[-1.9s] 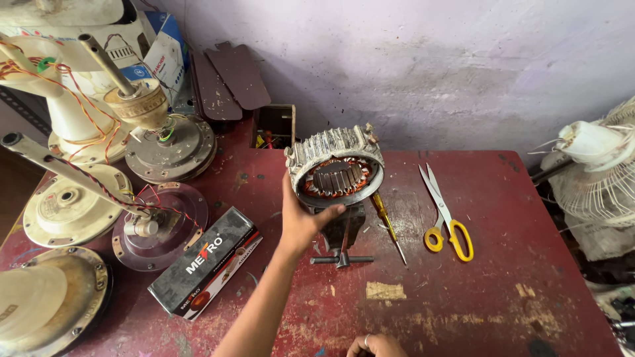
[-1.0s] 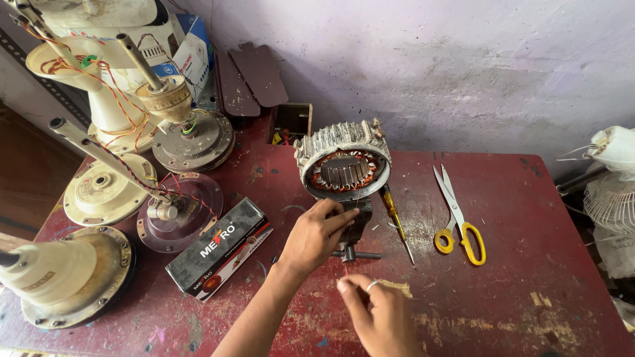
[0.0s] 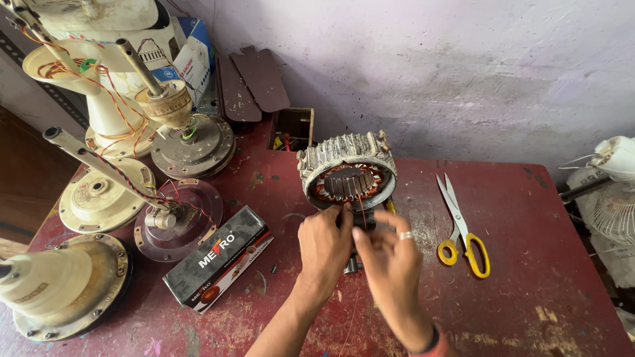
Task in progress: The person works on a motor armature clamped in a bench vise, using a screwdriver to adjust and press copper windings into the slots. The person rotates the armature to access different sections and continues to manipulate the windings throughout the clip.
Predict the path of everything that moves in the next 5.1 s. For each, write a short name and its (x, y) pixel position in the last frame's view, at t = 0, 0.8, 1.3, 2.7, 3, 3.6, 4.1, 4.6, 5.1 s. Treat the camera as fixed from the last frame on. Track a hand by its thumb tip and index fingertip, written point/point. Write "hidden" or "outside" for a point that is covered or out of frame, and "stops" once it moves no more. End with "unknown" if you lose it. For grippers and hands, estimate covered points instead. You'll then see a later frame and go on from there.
loose copper wire strand: (361, 208) (360, 209) (359, 200) (369, 214) (367, 221) (371, 226) (374, 229) (371, 221) (365, 201)
left hand: (346, 205)/(343, 222) (321, 198)/(323, 217) (290, 140)/(326, 155) (318, 139)/(349, 157) (304, 198)/(312, 152) (352, 209)/(343, 173) stops
right hand: (360, 233)/(372, 219) (359, 223)/(361, 218) (358, 208)/(361, 200) (369, 231)/(369, 223) (369, 236)/(369, 229) (375, 248)/(375, 241) (379, 260)/(378, 253) (373, 239)/(372, 232) (365, 206)/(363, 208)

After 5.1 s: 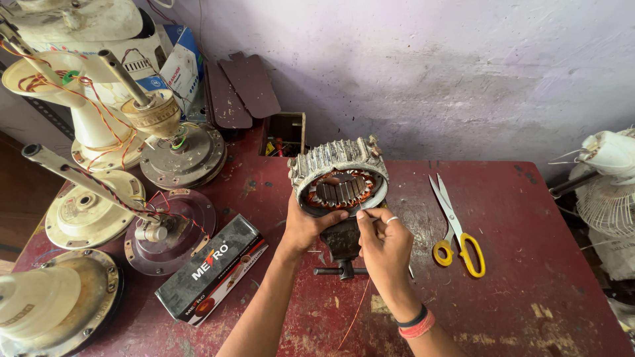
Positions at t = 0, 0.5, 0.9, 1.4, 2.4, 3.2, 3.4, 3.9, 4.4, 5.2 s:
loose copper wire strand: (359, 210) (362, 217) (363, 229) (364, 231) (350, 245) stops
left hand: (348, 216)/(333, 182) (348, 211)/(332, 183) (347, 212)/(330, 183) (350, 211)/(331, 183) (345, 212)/(333, 180) (348, 211)/(343, 192) (349, 212)/(343, 190) (348, 211)/(337, 184) stops
right hand: (360, 215)/(358, 217) (363, 225)/(363, 227) (362, 242)/(363, 245) (365, 245)/(365, 247) (360, 208)/(370, 148) (355, 211)/(360, 178) (356, 213)/(359, 174) (358, 208)/(363, 165) (359, 206)/(367, 164) (396, 248)/(395, 247)

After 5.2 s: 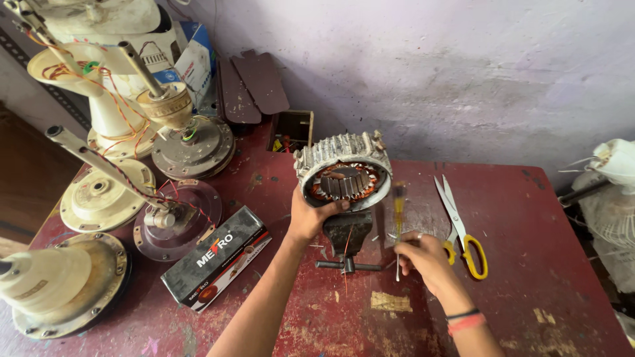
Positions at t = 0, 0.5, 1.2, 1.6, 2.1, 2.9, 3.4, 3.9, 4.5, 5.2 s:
yellow-handled screwdriver: (399, 223) (425, 277) (399, 268) (388, 273) (383, 253) (395, 280) (371, 277) (360, 274) (354, 256) (371, 279)
right hand: (397, 247)/(396, 246) (388, 242)/(394, 235) (373, 230)/(376, 225) (367, 232)/(370, 231) (361, 214)/(364, 212) (365, 237)/(370, 232) (349, 233)/(352, 229) (344, 228)/(347, 232) (339, 215)/(343, 216) (350, 236)/(356, 240)

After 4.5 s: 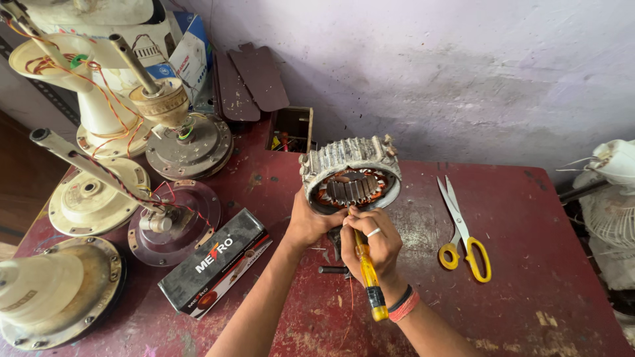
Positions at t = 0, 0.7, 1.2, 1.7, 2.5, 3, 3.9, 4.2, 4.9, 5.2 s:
yellow-handled screwdriver: (366, 266) (386, 290) (420, 285) (401, 284) (414, 285) (399, 276) (399, 270) (394, 283) (454, 240) (427, 246)
right hand: (348, 221)/(352, 222) (359, 243)/(367, 247) (379, 242)/(382, 242) (368, 238)/(372, 241) (381, 241)/(384, 241) (370, 230)/(375, 233) (370, 229)/(375, 231) (368, 237)/(378, 242) (432, 247)/(432, 244) (420, 257)/(430, 245)

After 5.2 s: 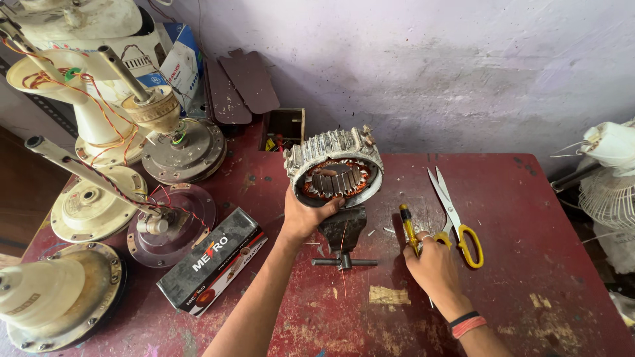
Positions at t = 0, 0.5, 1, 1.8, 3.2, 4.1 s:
yellow-handled screwdriver: (413, 238) (406, 249) stops
loose copper wire strand: (342, 240) (342, 240) (331, 246) (346, 236) (347, 234) (338, 276)
left hand: (345, 203)/(332, 178) (346, 206)/(333, 179) (341, 204)/(330, 179) (341, 205)/(328, 177) (344, 202)/(330, 173) (342, 233)/(349, 214)
right hand: (408, 250)/(418, 238) (384, 235)/(384, 220) (344, 233)/(350, 229) (346, 277)/(338, 273) outside (322, 305)/(322, 291)

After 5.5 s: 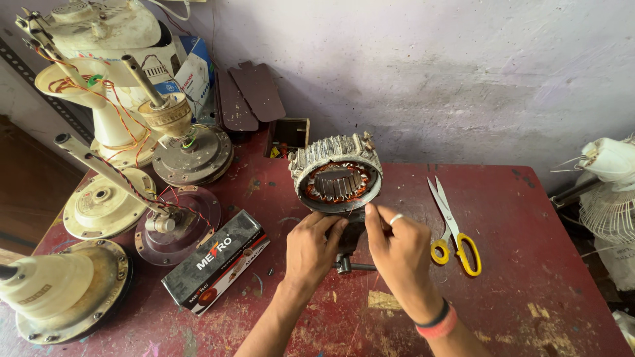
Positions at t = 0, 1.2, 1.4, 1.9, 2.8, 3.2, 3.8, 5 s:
loose copper wire strand: (355, 209) (357, 223) (356, 217) (363, 208) (357, 209) (350, 206) (354, 207) (361, 216)
left hand: (345, 221)/(341, 218) (340, 205)/(334, 216) (341, 204)/(334, 213) (344, 205)/(331, 202) (339, 200)/(334, 188) (324, 206)/(325, 194) (297, 144)/(328, 157) (312, 149)/(337, 160)
right hand: (369, 210)/(368, 223) (354, 245)/(355, 265) (351, 236)/(351, 256) (357, 223)/(355, 242) (352, 225)/(354, 239) (348, 223)/(347, 230) (354, 218)/(353, 220) (361, 229)/(361, 240)

